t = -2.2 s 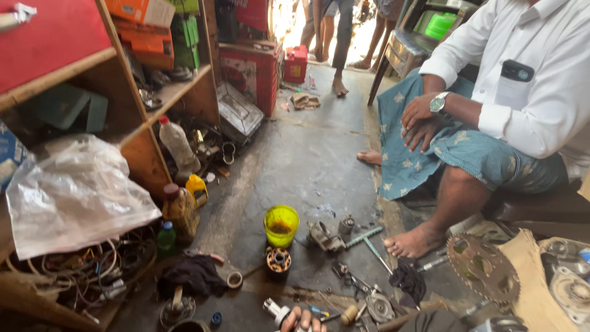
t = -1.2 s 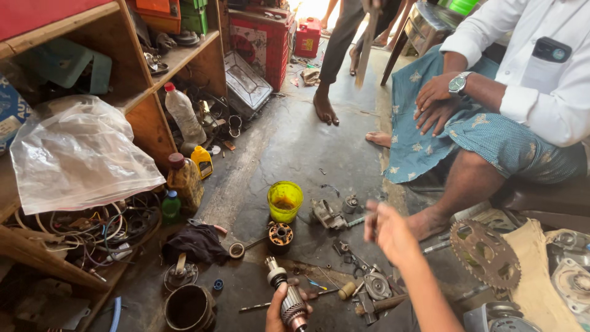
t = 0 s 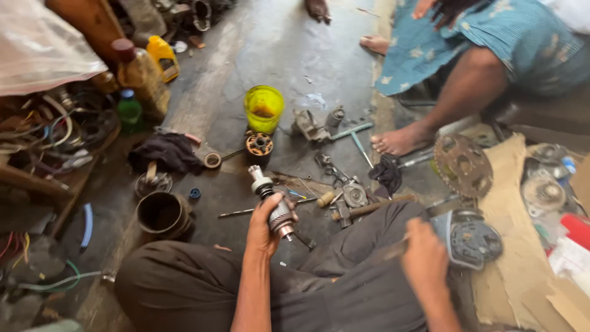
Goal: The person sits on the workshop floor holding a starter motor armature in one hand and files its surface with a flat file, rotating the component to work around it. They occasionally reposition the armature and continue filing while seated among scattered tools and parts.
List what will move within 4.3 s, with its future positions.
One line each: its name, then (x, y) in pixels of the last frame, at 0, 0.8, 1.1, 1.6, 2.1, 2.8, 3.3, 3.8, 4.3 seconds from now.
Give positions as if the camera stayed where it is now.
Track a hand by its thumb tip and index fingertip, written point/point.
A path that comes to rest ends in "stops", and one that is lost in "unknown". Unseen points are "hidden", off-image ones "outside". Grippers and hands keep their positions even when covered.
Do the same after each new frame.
long flat metal file blade: (419, 242) (446, 283) (429, 279) (369, 277) (344, 294) (361, 289) (347, 295) (341, 297) (335, 295)
left hand: (277, 197)/(283, 196) (286, 202)/(284, 197) (289, 201)/(287, 199) (289, 200)/(284, 197) (290, 202)/(285, 198) (287, 200)/(284, 197) (291, 202)/(287, 200) stops
right hand: (412, 235)/(410, 227) (408, 266)/(409, 265) (373, 256)/(370, 247) (303, 238)/(305, 230) (297, 242)/(298, 234) (298, 240)/(299, 232) (300, 241)/(301, 235) (300, 242)/(301, 235) (299, 247)/(299, 241)

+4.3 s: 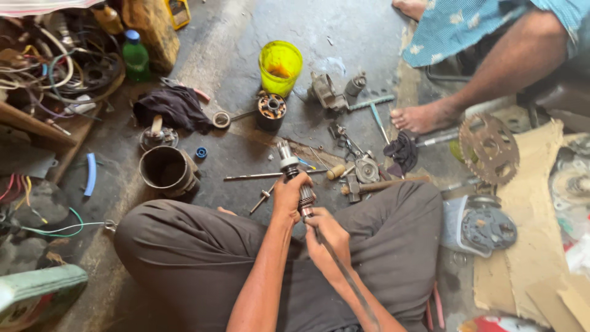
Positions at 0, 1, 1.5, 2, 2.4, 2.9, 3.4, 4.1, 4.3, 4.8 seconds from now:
starter motor armature: (296, 181) (307, 198) (281, 200) (287, 190) (298, 204) (315, 224) (306, 171) (302, 177) (302, 182) (300, 175)
long flat metal file blade: (347, 275) (398, 255) (195, 203) (201, 185) (268, 191) (434, 209) (392, 242) (399, 261) (391, 270) (377, 251)
dark hollow cylindrical motor housing: (169, 171) (169, 171) (168, 160) (182, 160) (269, 161) (284, 180) stops
left hand: (307, 177)/(304, 176) (317, 192)/(318, 195) (301, 189)/(305, 188) (307, 184)/(310, 185) (320, 194)/(320, 195) (322, 212)/(320, 210) (318, 168)/(295, 169) (301, 166)/(278, 161) (288, 187)/(289, 197) (307, 179)/(321, 188)
right hand: (311, 223)/(312, 216) (365, 194)/(358, 190) (173, 193)/(166, 137) (182, 181)/(183, 129) (261, 177)/(285, 139) (390, 171)/(382, 172) (349, 200)/(340, 195) (340, 217)/(343, 204) (335, 219)/(336, 207) (327, 210)/(330, 199)

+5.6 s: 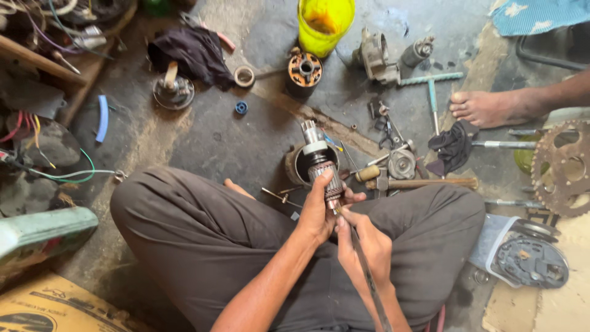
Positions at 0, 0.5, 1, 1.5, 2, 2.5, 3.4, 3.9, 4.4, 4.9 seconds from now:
long flat metal file blade: (368, 275) (358, 303) (355, 307) (361, 306) (342, 306) (329, 306) (362, 306) (396, 309) (399, 311) (398, 315)
left hand: (327, 173)/(347, 176) (325, 177)/(340, 188) (325, 178)/(338, 193) (325, 180)/(336, 196) (327, 178)/(338, 195) (326, 180)/(340, 196) (325, 181)/(340, 197) (320, 179)/(341, 194) stops
right hand: (342, 216)/(345, 209) (335, 228)/(337, 220) (331, 232)/(334, 226) (332, 231)/(334, 224) (328, 234)/(332, 227) (326, 235)/(330, 229) (331, 230)/(336, 223) (344, 238)/(352, 226) (337, 230)/(342, 218) (335, 231)/(339, 220)

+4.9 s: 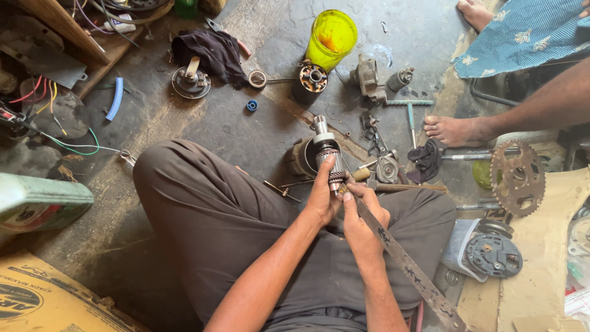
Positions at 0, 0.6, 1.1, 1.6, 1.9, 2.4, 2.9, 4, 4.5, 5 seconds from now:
long flat metal file blade: (404, 262) (358, 260) (356, 261) (363, 261) (359, 258) (402, 260) (403, 261) (369, 256) (418, 256) (423, 252)

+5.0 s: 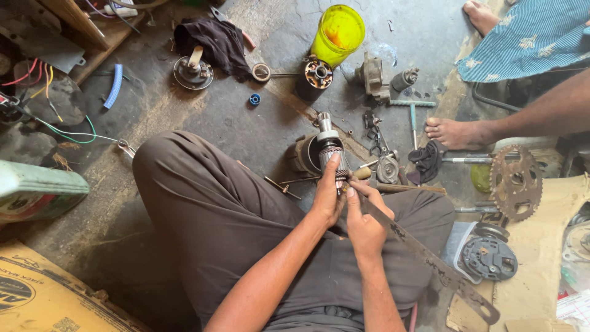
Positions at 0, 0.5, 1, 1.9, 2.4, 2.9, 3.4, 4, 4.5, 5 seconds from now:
long flat metal file blade: (424, 254) (405, 254) (397, 259) (416, 261) (383, 261) (380, 262) (374, 261) (377, 258) (379, 258) (371, 247)

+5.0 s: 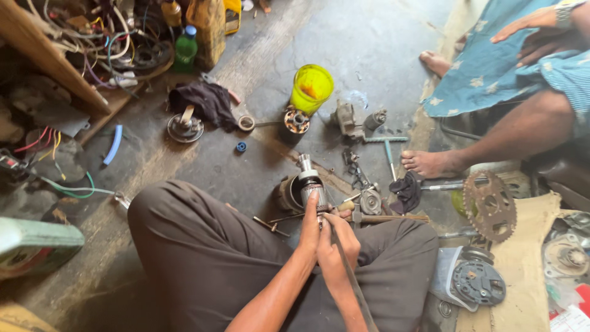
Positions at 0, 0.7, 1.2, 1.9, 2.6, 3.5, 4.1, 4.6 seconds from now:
long flat metal file blade: (351, 277) (355, 279) (356, 279) (403, 273) (364, 275) (344, 256) (345, 256) (361, 275)

